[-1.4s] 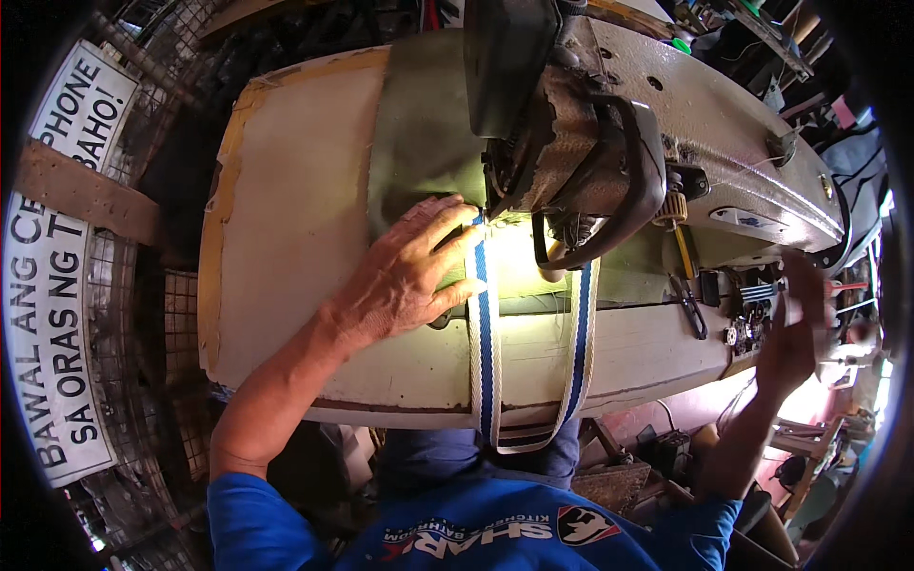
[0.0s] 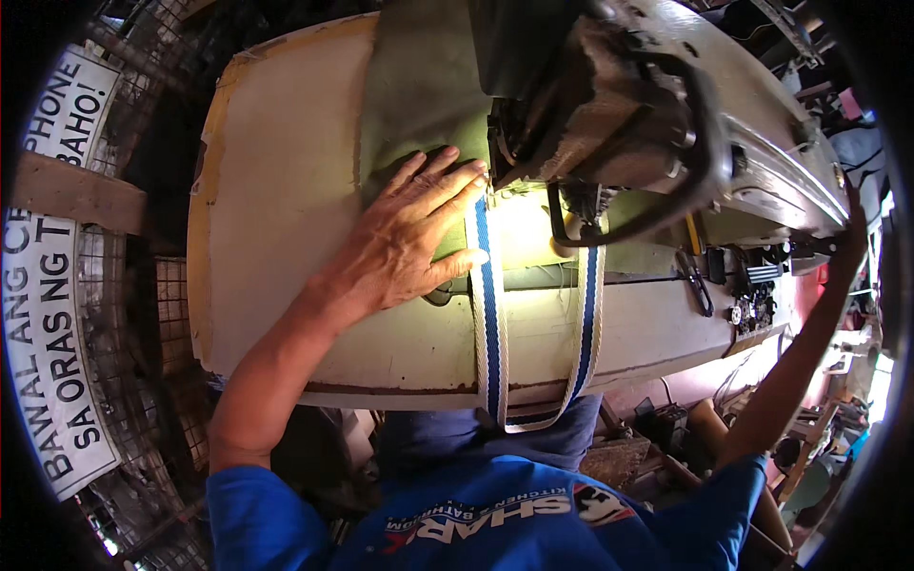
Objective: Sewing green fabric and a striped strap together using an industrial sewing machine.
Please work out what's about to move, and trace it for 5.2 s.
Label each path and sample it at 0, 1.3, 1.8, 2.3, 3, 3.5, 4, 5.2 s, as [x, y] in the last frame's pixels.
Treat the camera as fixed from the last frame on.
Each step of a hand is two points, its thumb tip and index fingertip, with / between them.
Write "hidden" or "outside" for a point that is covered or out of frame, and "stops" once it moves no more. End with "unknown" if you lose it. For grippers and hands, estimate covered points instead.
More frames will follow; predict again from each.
green fabric panel with striped strap: [428, 136] [368, 216] [383, 205] [381, 204] [375, 204] [372, 207] [379, 188] [362, 181]
left hand: [477, 258]/[477, 181] [414, 276]/[397, 214] [477, 271]/[482, 227] [477, 267]/[483, 222] [477, 276]/[487, 227] [472, 276]/[481, 225] [470, 253]/[481, 215] [466, 249]/[482, 201]
right hand: [847, 222]/[854, 209] [555, 274]/[541, 244] [735, 292]/[759, 271] [730, 294]/[745, 275] [729, 293]/[746, 273] [521, 270]/[517, 237] [638, 274]/[648, 239] [848, 209]/[860, 193]

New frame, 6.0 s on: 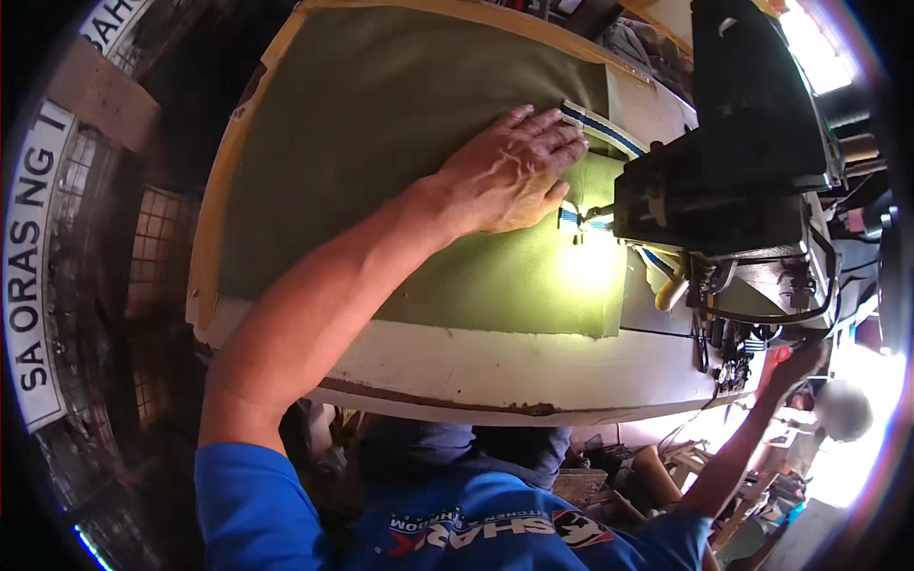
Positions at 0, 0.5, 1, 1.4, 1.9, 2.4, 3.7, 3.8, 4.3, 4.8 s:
green fabric panel with striped strap: [421, 178] [402, 143] [356, 258] [340, 260] [389, 292] [382, 289] [373, 297] [366, 298] [359, 306] [369, 281]
dark thread snips: [700, 343] [700, 343] [700, 343] [698, 339] [571, 341] [527, 319] [501, 264] [485, 232] [446, 188] [438, 179]
black sewing machine handwheel: [831, 299] [831, 293] [826, 322] stops
left hand: [561, 184]/[577, 141] [486, 103]/[489, 57] [406, 191]/[384, 141] [477, 231]/[478, 221] [529, 264]/[519, 252] [534, 253]/[534, 242] [412, 91]/[417, 86] [412, 89]/[417, 86] [404, 83]/[410, 86] [395, 143]/[401, 136]
right hand: [811, 336]/[815, 323] [830, 286]/[832, 260] [802, 336]/[824, 335] [697, 353]/[705, 334] [581, 364]/[586, 337] [531, 323]/[548, 309] [490, 275]/[518, 245] [469, 241]/[497, 217] [441, 199]/[463, 185] [439, 192]/[462, 173]

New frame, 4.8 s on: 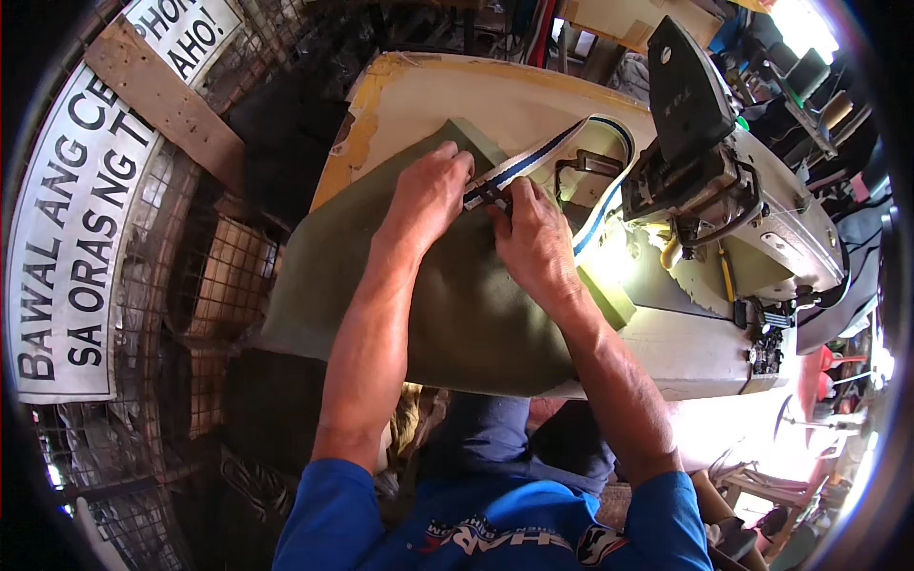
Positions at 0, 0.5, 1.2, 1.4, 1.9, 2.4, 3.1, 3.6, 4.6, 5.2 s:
green fabric panel with striped strap: [446, 278] [448, 272] [427, 265] [401, 260] [435, 269] [431, 264] [431, 262] [333, 211] [458, 317] [458, 301]
dark thread snips: [496, 198] [514, 230] [682, 311] [685, 318] [533, 278] [516, 246] [511, 232] [671, 403] [563, 347] [512, 285]
left hand: [461, 176]/[464, 171] [430, 142]/[432, 137] [548, 279]/[541, 256] [493, 204]/[486, 204] [453, 208]/[454, 195] [446, 195]/[449, 183] [450, 197]/[443, 150] [150, 297]/[172, 104] [474, 270]/[478, 263] [475, 272]/[482, 261]
right hand: [496, 209]/[512, 194] [507, 244]/[519, 226] [675, 311]/[691, 302] [678, 312]/[695, 300] [527, 295]/[524, 279] [503, 256]/[512, 246] [491, 242]/[505, 224] [612, 388]/[637, 357] [546, 351]/[557, 307] [505, 293]/[514, 271]

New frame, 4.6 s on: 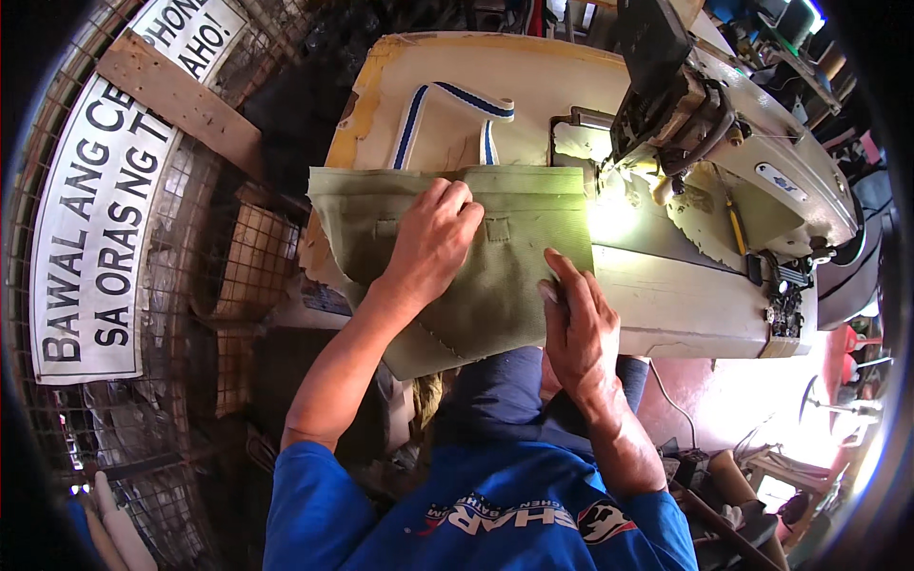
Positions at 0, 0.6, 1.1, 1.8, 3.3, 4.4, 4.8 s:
green fabric panel with striped strap: [457, 264] [458, 251] [436, 253] [430, 264] [444, 267] [441, 279] [444, 294]
dark thread snips: [557, 285] [507, 231] [506, 224] [398, 241] [706, 281] [738, 299] [738, 299]
left hand: [475, 223]/[477, 216] [475, 224]/[479, 211] [341, 178]/[350, 176] [324, 192]/[329, 186] [291, 208]/[263, 187] [346, 197]/[352, 182] [426, 204]/[421, 197]
right hand: [546, 298]/[553, 250] [505, 242]/[512, 221] [507, 238]/[518, 208] [409, 259]/[411, 236] [699, 284]/[706, 263] [503, 233]/[485, 214] [511, 273]/[483, 233]

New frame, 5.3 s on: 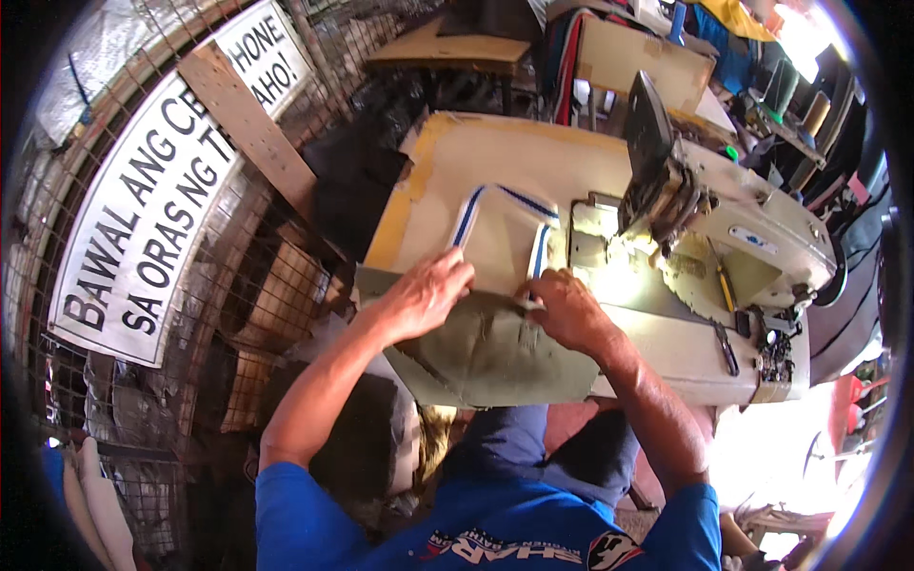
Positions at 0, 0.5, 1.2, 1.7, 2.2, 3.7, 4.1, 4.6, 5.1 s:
green fabric panel with striped strap: [483, 343] [445, 380] [435, 173] [470, 276] [487, 276] [507, 310] [512, 303] [517, 295] [519, 294]
left hand: [462, 294]/[464, 285] [396, 365]/[391, 355] [378, 302]/[388, 272] [565, 320]/[587, 293] [491, 270]/[508, 239] [582, 293]/[597, 258] [585, 301]/[602, 275] [588, 295]/[601, 267] [591, 286]/[606, 256]
right hand: [529, 312]/[527, 293] [510, 361]/[504, 352] [498, 202]/[498, 184] [523, 346]/[524, 306] [544, 359]/[545, 337] [599, 368]/[599, 345] [604, 329]/[607, 296] [597, 324]/[607, 285] [597, 322]/[609, 282]

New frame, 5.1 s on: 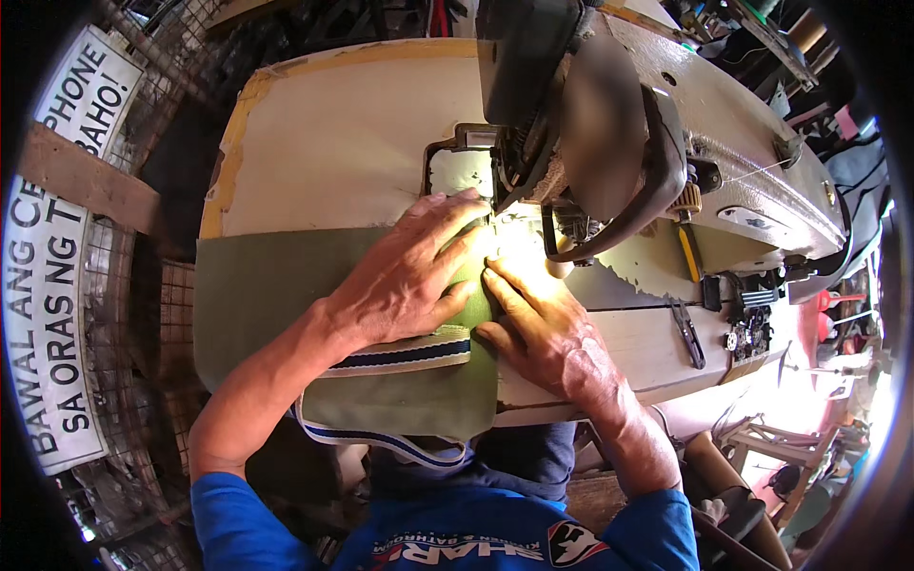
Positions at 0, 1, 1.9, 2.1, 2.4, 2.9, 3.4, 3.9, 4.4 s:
green fabric panel with striped strap: [357, 321] [360, 315] [357, 304] [357, 304] [358, 304] [357, 302] [358, 297] [352, 290] [351, 278]
left hand: [469, 282]/[488, 233] [464, 278]/[482, 238] [467, 279]/[479, 243] [468, 269]/[479, 232] [469, 271]/[478, 234] [472, 286]/[475, 243] [468, 321]/[479, 265] [476, 303]/[482, 249] [475, 300]/[485, 249]
right hand: [487, 333]/[497, 271] [489, 324]/[497, 273] [494, 331]/[500, 288] [494, 326]/[499, 277] [495, 327]/[500, 278] [491, 332]/[500, 288] stops

